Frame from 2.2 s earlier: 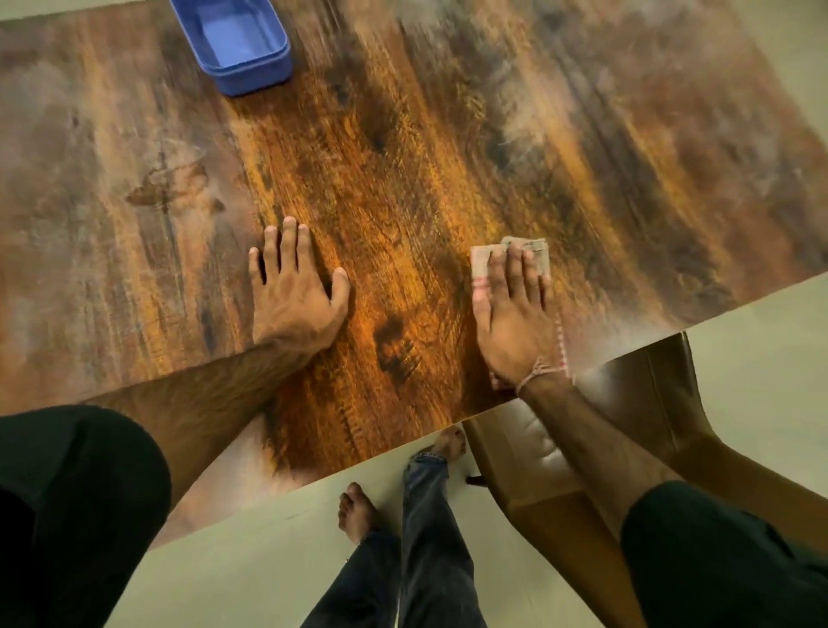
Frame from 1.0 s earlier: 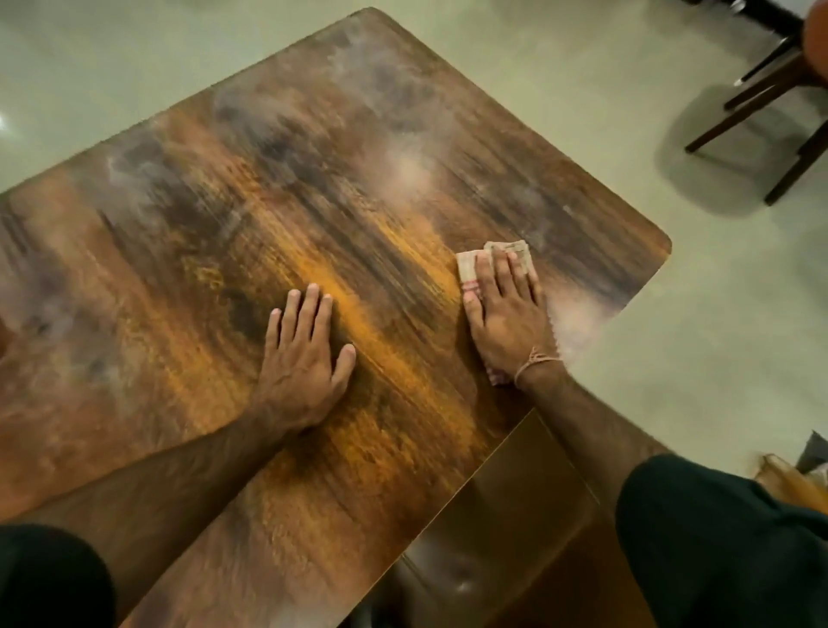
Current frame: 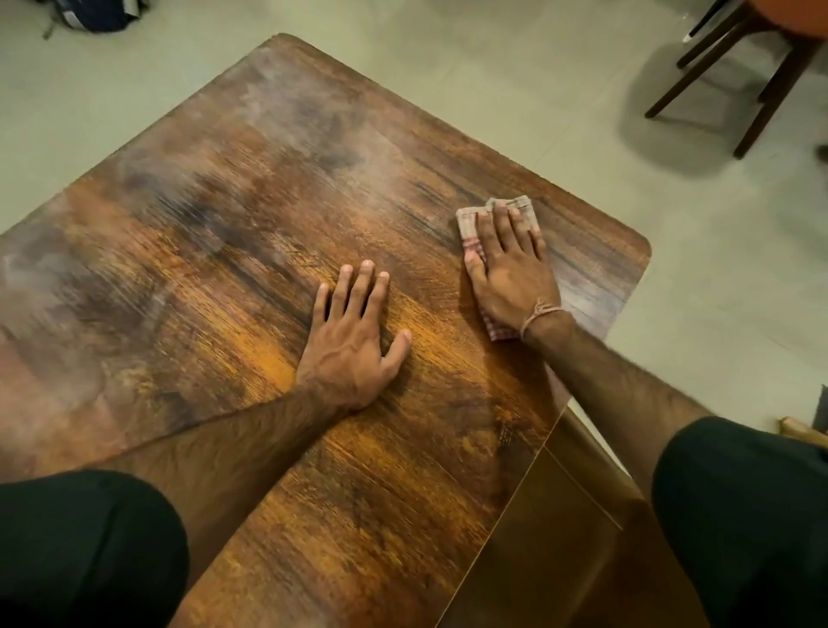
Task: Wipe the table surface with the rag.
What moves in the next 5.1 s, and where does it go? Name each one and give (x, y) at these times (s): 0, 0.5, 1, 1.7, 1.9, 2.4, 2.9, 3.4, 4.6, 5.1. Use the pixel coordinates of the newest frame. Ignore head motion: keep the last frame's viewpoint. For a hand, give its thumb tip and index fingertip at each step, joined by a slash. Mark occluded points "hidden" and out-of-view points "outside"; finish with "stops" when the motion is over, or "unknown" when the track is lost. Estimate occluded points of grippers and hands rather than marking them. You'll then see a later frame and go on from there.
beige and red checked rag: (502, 251) (483, 256) (466, 257) (509, 226) (476, 270) (453, 246) (414, 227) (393, 184) (380, 201) (341, 227)
left hand: (405, 330)/(379, 270) (402, 331)/(377, 271) (404, 332)/(378, 272) (405, 331)/(379, 271) (404, 332)/(377, 272) (405, 331)/(378, 270) (343, 286)/(318, 241) (339, 285)/(308, 237) (339, 285)/(308, 235) (316, 306)/(291, 264)
right hand: (472, 249)/(490, 209) (453, 254)/(473, 213) (436, 260)/(452, 216) (480, 220)/(503, 184) (448, 273)/(458, 229) (422, 251)/(430, 207) (384, 227)/(392, 189) (366, 182)/(376, 148) (354, 204)/(355, 168) (314, 230)/(316, 194)

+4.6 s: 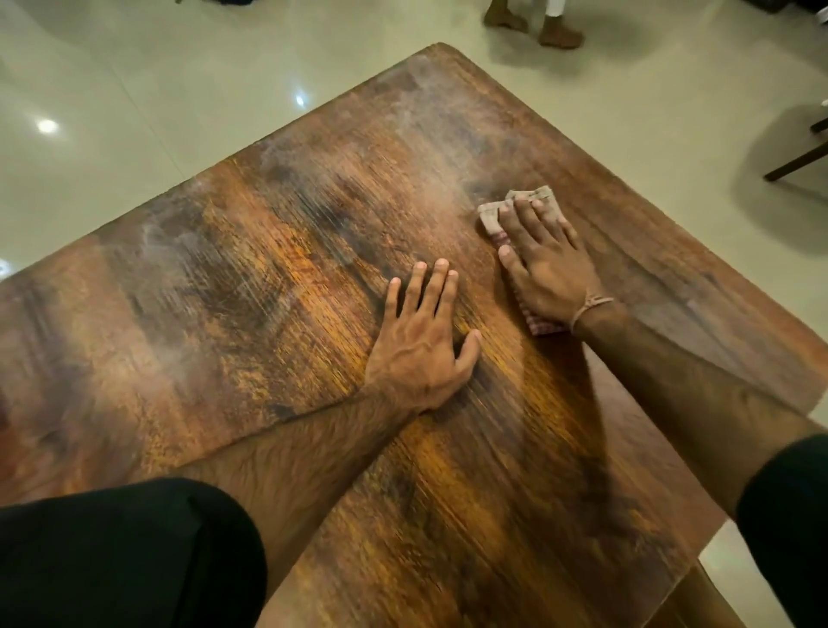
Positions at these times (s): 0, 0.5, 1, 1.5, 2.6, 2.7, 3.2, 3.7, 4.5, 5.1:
beige and red checked rag: (530, 245) (485, 265) (437, 271) (442, 269) (330, 289) (328, 271) (248, 311) (178, 316) (141, 294) (174, 247)
left hand: (476, 329)/(448, 267) (449, 348)/(426, 295) (354, 351)/(329, 294) (348, 354)/(318, 296) (307, 375)/(279, 330) (282, 385)/(248, 338) (169, 406)/(121, 360) (153, 406)/(100, 362) (132, 374)/(86, 331) (117, 360)/(73, 316)
right hand: (505, 243)/(508, 203) (459, 264)/(462, 223) (409, 272)/(417, 230) (415, 266)/(429, 224) (303, 302)/(299, 263) (303, 279)/(305, 240) (212, 319)/(218, 274) (146, 331)/(146, 285) (107, 307)/(105, 264) (141, 254)/(146, 212)

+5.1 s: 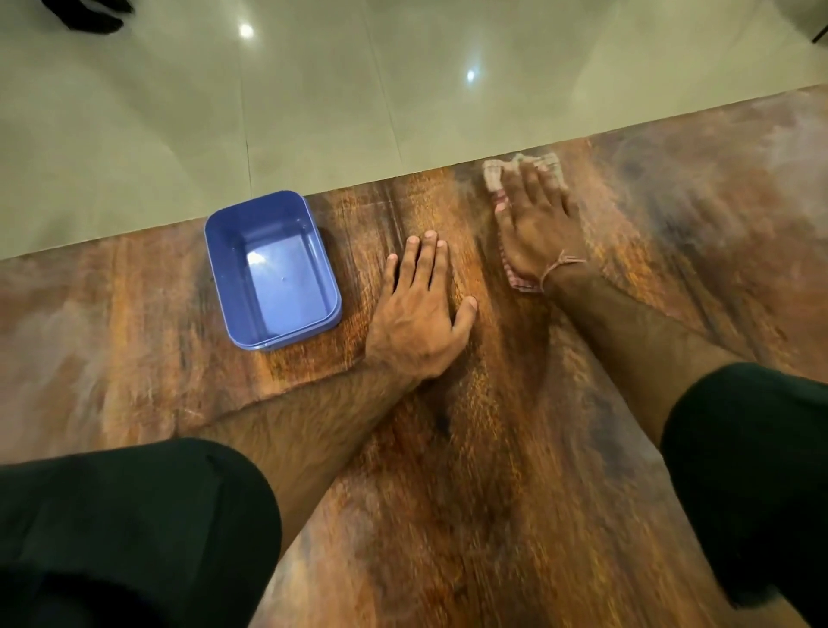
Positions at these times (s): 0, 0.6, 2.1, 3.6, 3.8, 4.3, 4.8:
beige and red checked rag: (527, 207) (491, 217) (409, 252) (415, 322) (415, 324) (409, 330) (285, 408)
blue plastic container: (273, 271) (273, 271) (273, 271) (283, 406) (285, 494) (380, 607) outside
left hand: (468, 294)/(436, 238) (468, 296)/(436, 240) (407, 383)/(374, 310) (224, 492)/(217, 455) (201, 597)/(202, 544) outside outside
right hand: (503, 204)/(513, 166) (467, 220)/(472, 179) (381, 256)/(379, 219) (384, 333)/(387, 282) (383, 334)/(387, 283) (373, 343)/(383, 286) (249, 437)/(251, 370)

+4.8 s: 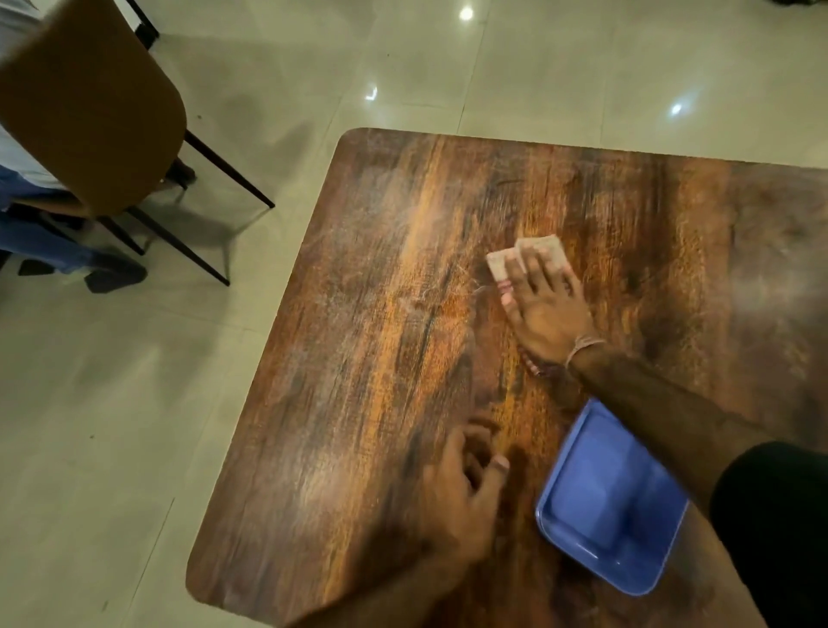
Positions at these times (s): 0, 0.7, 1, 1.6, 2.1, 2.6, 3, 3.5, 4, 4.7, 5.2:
beige and red checked rag: (536, 289) (456, 334) (428, 378) (401, 433) (412, 429) (373, 500) (425, 534) outside outside outside outside
left hand: (502, 455)/(493, 435) (366, 341)/(355, 301) (365, 346)/(352, 303) (363, 344)/(353, 303) (360, 346)/(351, 304) (358, 359)/(351, 314) (369, 402)/(354, 352) (487, 565)/(461, 496) outside outside outside
right hand: (510, 295)/(515, 255) (434, 341)/(439, 297) (401, 389)/(410, 341) (370, 440)/(385, 391) (388, 433)/(406, 385) (346, 514)/(363, 458) (391, 547)/(408, 492) outside/(598, 620) outside outside outside

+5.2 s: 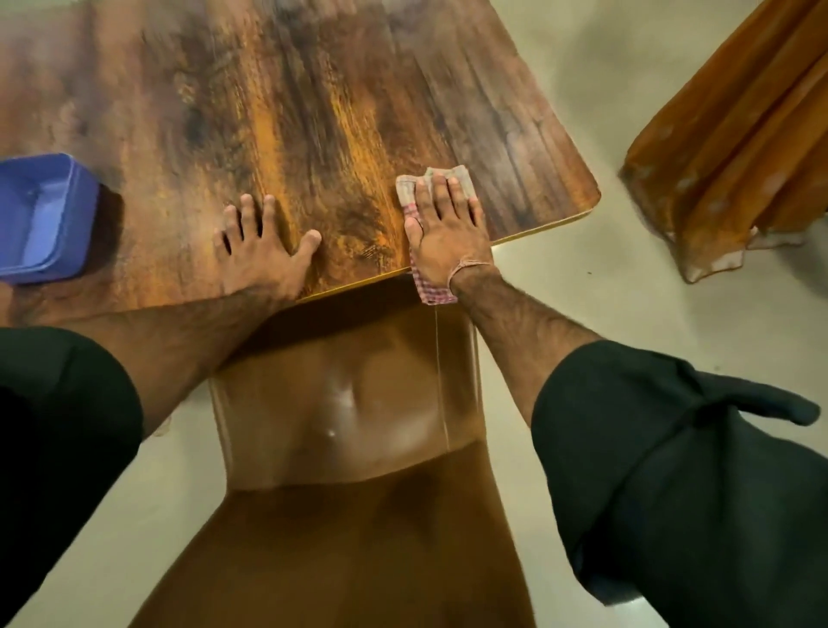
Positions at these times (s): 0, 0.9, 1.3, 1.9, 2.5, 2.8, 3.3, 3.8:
beige and red checked rag: (436, 223) (517, 145) (504, 138) (476, 125) (470, 82) (469, 97) (456, 83) (456, 85)
left hand: (313, 230)/(264, 197) (451, 159)/(403, 134) (434, 126)/(388, 104) (424, 130)/(387, 104) (418, 129)/(384, 117) (416, 118)/(378, 113) (405, 111)/(353, 116) (425, 115)/(378, 132)
right hand: (414, 216)/(426, 179) (496, 148)/(487, 117) (495, 154)/(473, 123) (471, 143)/(444, 119) (463, 96)/(439, 77) (471, 118)/(440, 97) (460, 105)/(423, 87) (470, 103)/(428, 98)

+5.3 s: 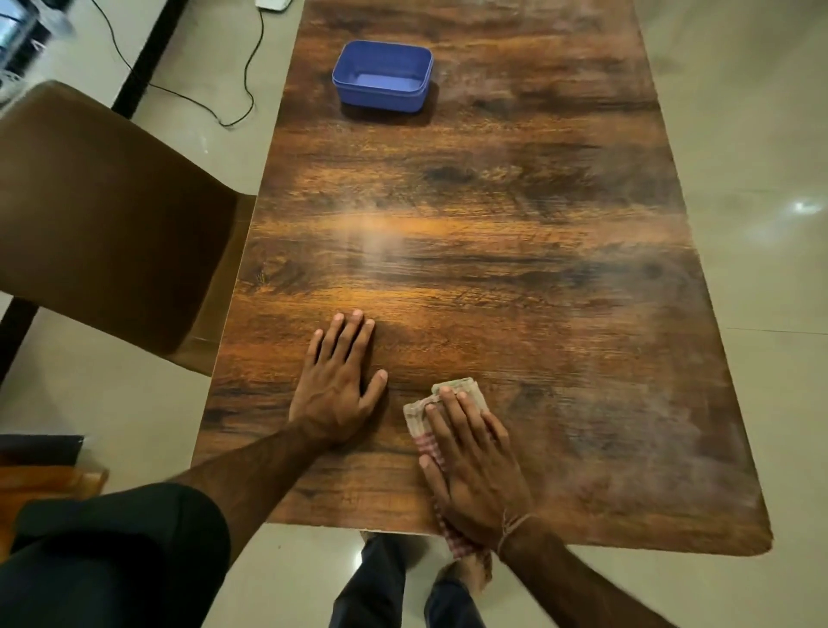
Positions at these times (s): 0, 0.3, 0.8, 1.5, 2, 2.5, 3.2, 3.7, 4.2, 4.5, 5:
beige and red checked rag: (455, 445) (474, 448) (502, 467) (563, 440) (614, 458) (637, 473) (711, 455) (665, 440) (606, 405) (597, 423) (609, 367)
left hand: (381, 372)/(365, 322) (380, 372)/(363, 320) (382, 371)/(366, 320) (414, 393)/(389, 342) (418, 394)/(390, 342) (419, 394)/(392, 344) (456, 397)/(431, 348) (462, 398)/(434, 347) (467, 394)/(437, 345) (493, 378)/(465, 328) (518, 354)/(491, 304)
right hand: (428, 461)/(436, 405) (447, 457)/(460, 402) (474, 473)/(482, 419) (535, 438)/(554, 389) (580, 452)/(604, 402) (607, 471)/(624, 418) (681, 445)/(710, 400) (634, 426)/(664, 389) (583, 399)/(598, 355) (569, 423)/(582, 376) (584, 364)/(596, 323)

